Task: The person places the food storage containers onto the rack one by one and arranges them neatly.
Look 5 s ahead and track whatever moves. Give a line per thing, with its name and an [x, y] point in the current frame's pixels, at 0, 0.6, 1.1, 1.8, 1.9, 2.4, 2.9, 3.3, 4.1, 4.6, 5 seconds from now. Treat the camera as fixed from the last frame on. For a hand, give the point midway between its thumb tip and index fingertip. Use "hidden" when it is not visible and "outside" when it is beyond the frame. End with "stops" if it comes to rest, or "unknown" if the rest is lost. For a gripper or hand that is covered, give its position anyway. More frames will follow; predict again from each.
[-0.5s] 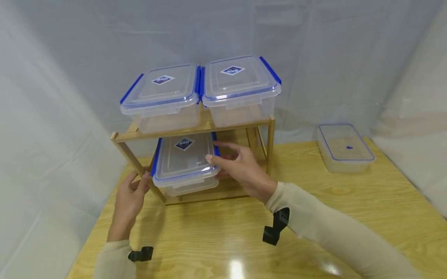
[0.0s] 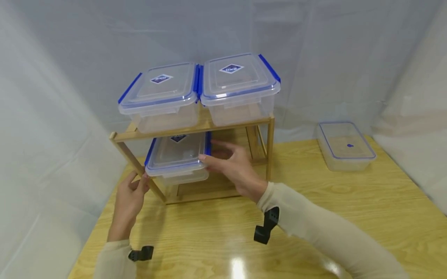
clear container with blue rim and vent: [346, 146] [346, 146] [346, 146] [346, 146] [346, 146] [346, 146] [346, 146] [346, 146] [343, 146] [336, 148] [330, 149]
right hand: [201, 149] [199, 151] [212, 169] [274, 190] [286, 186] [329, 164] [352, 151] [359, 144] [348, 144] [345, 147] [339, 149]

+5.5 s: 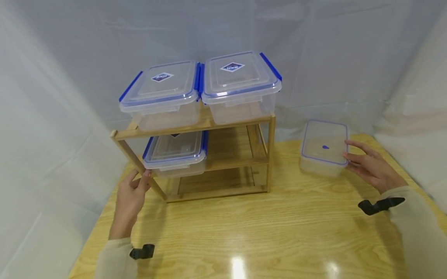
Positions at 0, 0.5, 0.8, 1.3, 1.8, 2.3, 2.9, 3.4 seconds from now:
clear container with blue rim and vent: [324, 147] [325, 149] [325, 155] [327, 168] [324, 184] [305, 202] [263, 199] [246, 182]
right hand: [336, 148] [338, 152] [340, 160] [346, 172] [348, 188] [330, 199] [288, 195] [268, 183]

